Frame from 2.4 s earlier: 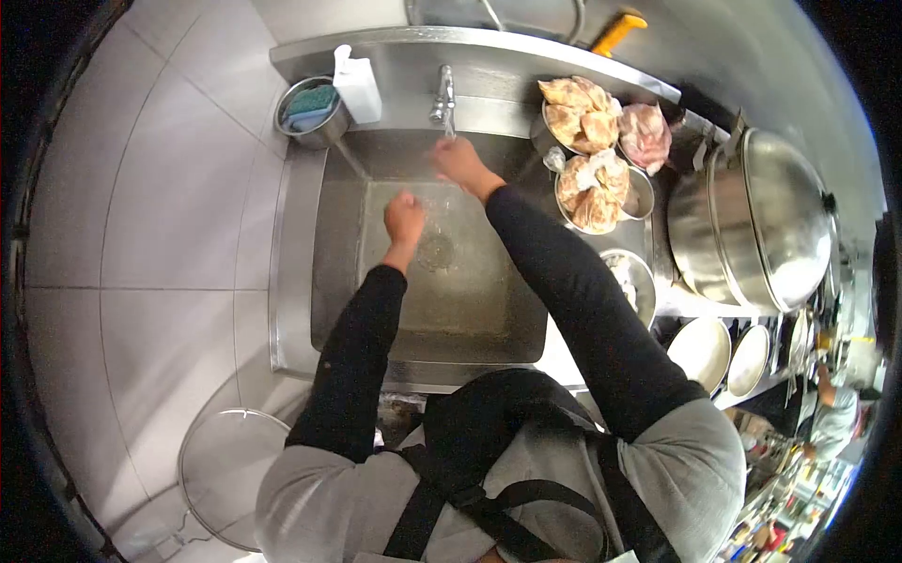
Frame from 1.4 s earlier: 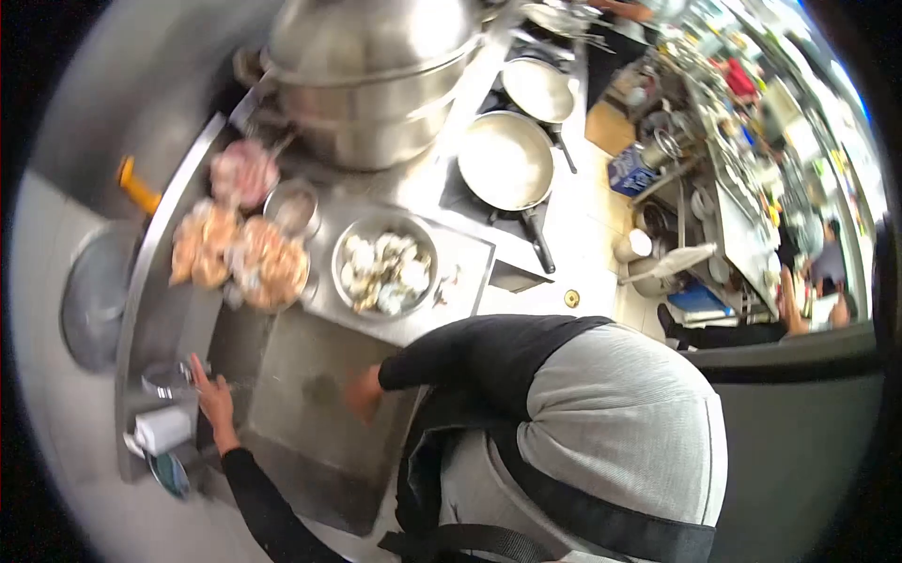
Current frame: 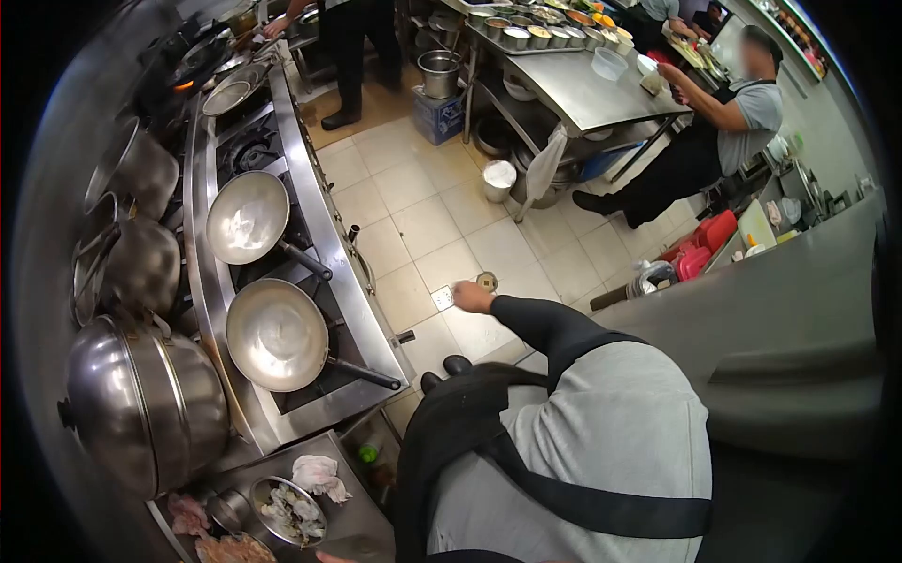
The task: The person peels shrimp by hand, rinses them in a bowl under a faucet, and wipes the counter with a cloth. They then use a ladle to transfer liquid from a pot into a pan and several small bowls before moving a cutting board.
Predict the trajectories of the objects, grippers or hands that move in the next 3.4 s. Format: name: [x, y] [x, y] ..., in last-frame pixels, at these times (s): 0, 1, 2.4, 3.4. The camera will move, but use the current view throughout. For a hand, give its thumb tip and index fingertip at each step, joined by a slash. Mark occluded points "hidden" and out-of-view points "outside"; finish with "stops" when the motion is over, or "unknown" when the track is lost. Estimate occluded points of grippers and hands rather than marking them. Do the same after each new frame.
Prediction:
white cloth towel: [544, 166] [546, 161] [540, 122] [535, 140]

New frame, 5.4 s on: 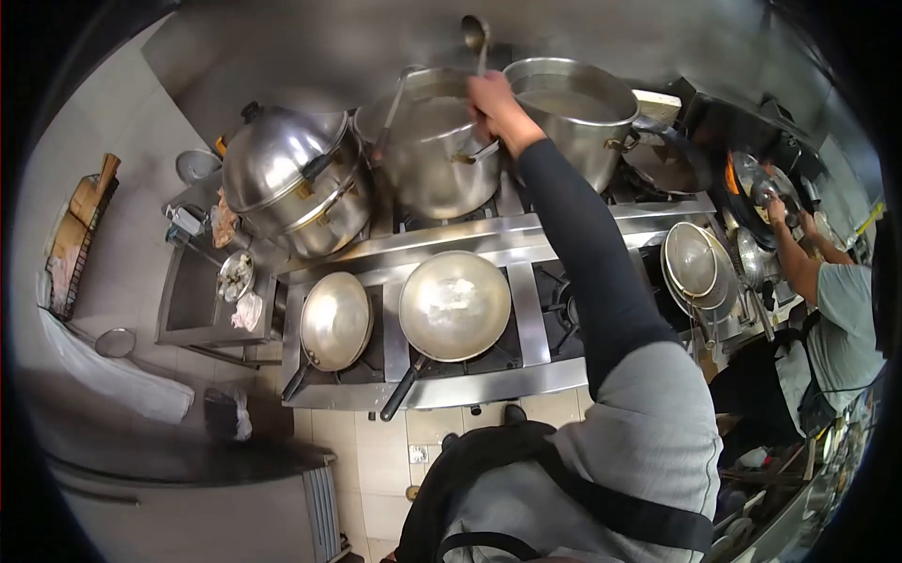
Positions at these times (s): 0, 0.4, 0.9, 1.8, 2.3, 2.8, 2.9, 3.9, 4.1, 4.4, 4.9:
long metal ladle with wooden handle: [482, 63] [651, 96] [598, 109] [494, 348] [514, 340] [627, 117] [610, 113] [543, 299] [506, 359] [503, 356] [610, 149]
left hand: [401, 542]/[395, 537] [372, 490]/[373, 488] [375, 484]/[371, 477] [400, 395]/[408, 392] [401, 400]/[404, 392] [371, 509]/[367, 502] [379, 529]/[375, 524] [384, 432]/[394, 432] [400, 414]/[409, 412] [403, 417]/[406, 408] [396, 420]/[392, 407]
right hand: [471, 85]/[467, 83] [668, 116]/[670, 121] [607, 95]/[607, 97] [519, 351]/[515, 356] [531, 370]/[526, 369] [635, 127]/[644, 135] [605, 108]/[609, 111] [571, 296]/[572, 306] [517, 374]/[517, 361] [518, 397]/[525, 373] [636, 191]/[625, 172]

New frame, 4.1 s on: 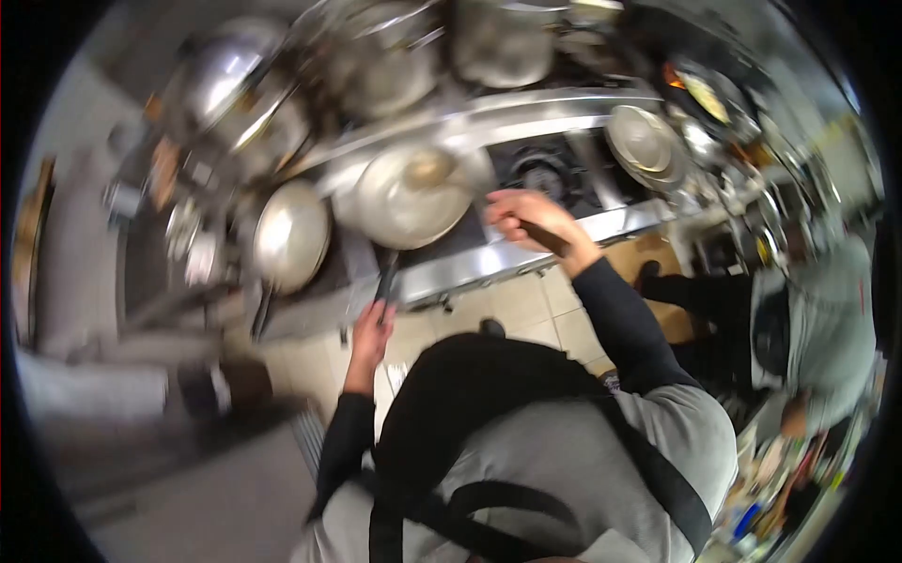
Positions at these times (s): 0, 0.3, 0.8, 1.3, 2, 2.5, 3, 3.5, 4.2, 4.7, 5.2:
long metal ladle with wooden handle: [482, 200] [475, 209] [556, 5] outside [544, 32] [472, 217] [436, 26] outside hidden hidden hidden
left hand: [376, 306]/[385, 304] [380, 307]/[380, 300] [373, 311]/[366, 302] [352, 403]/[349, 402] [360, 399]/[359, 398] [358, 409]/[359, 407] [356, 408]/[361, 409] [374, 415]/[377, 417] [397, 339]/[393, 344] [470, 368]/[468, 363] [461, 320]/[465, 322]
right hand: [497, 211]/[493, 203] [499, 248]/[501, 224] [584, 35]/[571, 24] outside [584, 32]/[586, 43] [496, 265]/[500, 229] [440, 72]/[444, 44] [378, 21]/[386, 20] [789, 457]/[799, 459] unknown

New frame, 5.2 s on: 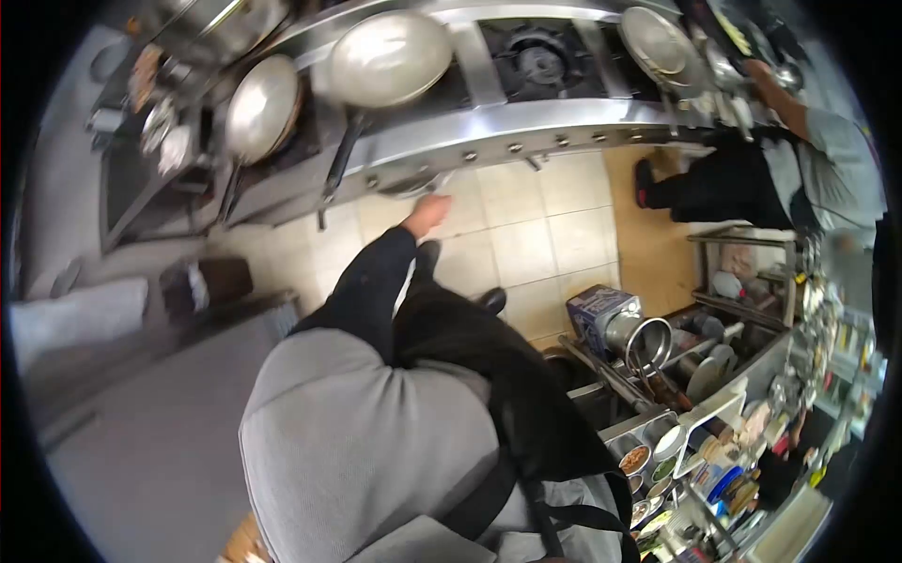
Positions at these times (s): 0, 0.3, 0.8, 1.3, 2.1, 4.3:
orange stove lighter: outside outside [534, 200] [419, 132] [424, 128] hidden
left hand: [439, 192]/[443, 195] [413, 166]/[427, 170] [429, 203]/[426, 221] [336, 245]/[336, 247] [344, 232]/[347, 232] outside
right hand: [741, 562]/outside [728, 549]/[725, 546] [538, 227]/[538, 218] [424, 122]/[418, 132] [411, 139]/[418, 136] [547, 258]/[557, 247]

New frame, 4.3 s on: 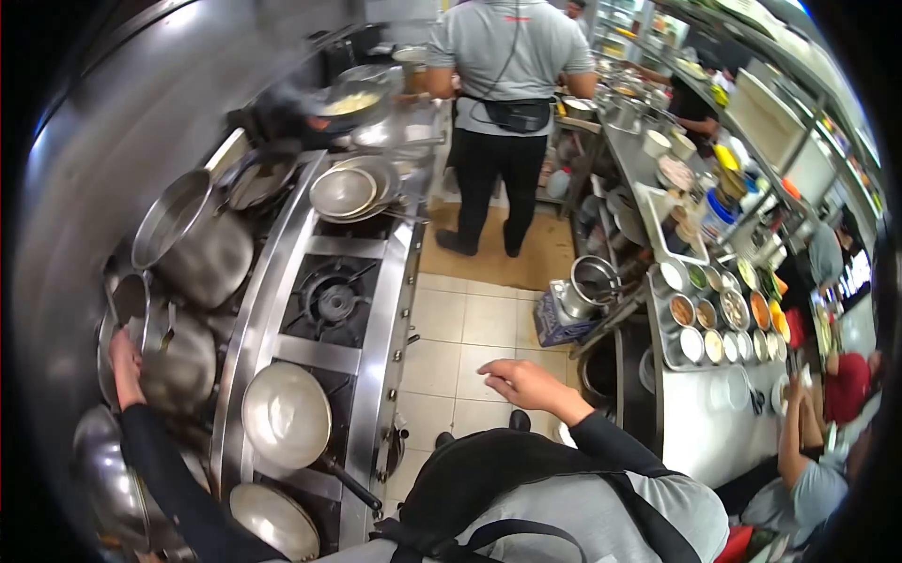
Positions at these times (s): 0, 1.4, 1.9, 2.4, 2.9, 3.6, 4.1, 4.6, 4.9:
long metal ladle with wooden handle: [116, 317] [644, 356] [696, 339] [688, 338] [689, 342] [693, 343] stops
small metal spoon: hidden [728, 347] [760, 342] [712, 351] [718, 354] [734, 355] stops
left hand: [126, 326]/[127, 339] [635, 336]/[628, 342] [684, 325]/[677, 333] [674, 329]/[667, 335] [672, 331]/[667, 338] [673, 327]/[670, 337] [669, 327]/[666, 337] [674, 327]/[670, 338] [677, 327]/[673, 338]
right hand: [493, 382]/[487, 371] [731, 348]/[732, 341] [773, 347]/[766, 344] [724, 352]/[714, 352] [732, 360]/[724, 357] [742, 356]/[736, 356] [742, 360]/[736, 359] stops

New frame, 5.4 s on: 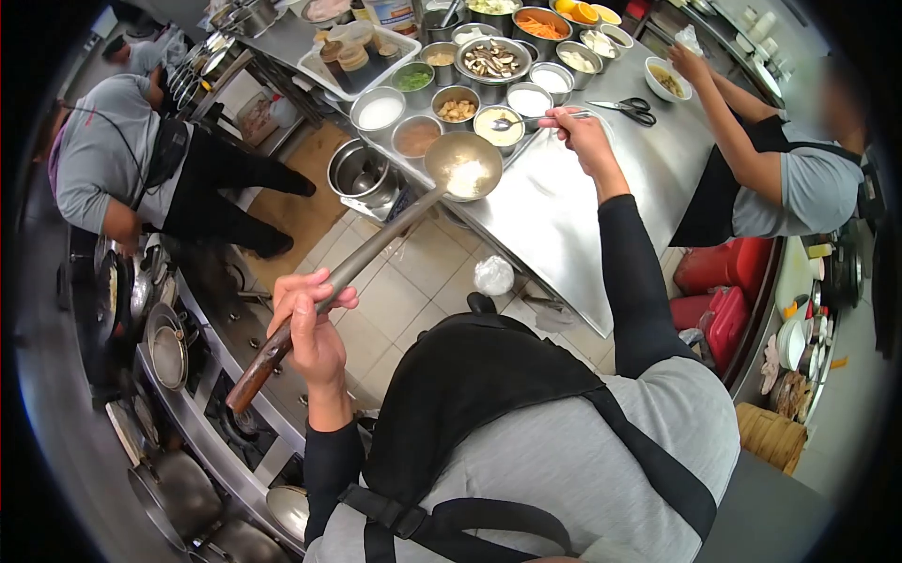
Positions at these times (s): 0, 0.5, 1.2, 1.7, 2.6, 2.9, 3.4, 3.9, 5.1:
long metal ladle with wooden handle: [381, 242] [398, 219] [403, 221] [411, 214] [417, 210] [408, 210] [412, 209] [364, 228] [270, 489]
small metal spoon: [533, 120] [556, 101] [555, 103] [555, 108] [562, 91] [557, 94] [680, 146] [753, 301] hidden
left hand: [299, 299]/[327, 288] [316, 272]/[346, 264] [316, 280]/[348, 271] [323, 270]/[353, 262] [335, 255]/[366, 249] [326, 264]/[356, 256] [302, 257]/[339, 250] [234, 283]/[271, 281] [306, 496]/[296, 500]
right hand: [557, 111]/[547, 115] [579, 100]/[568, 101] [571, 102]/[561, 101] [573, 105]/[564, 106] [575, 83]/[570, 91] [572, 88]/[566, 94] [687, 145]/[677, 138] [769, 294]/[764, 298] [271, 482]/[285, 492]

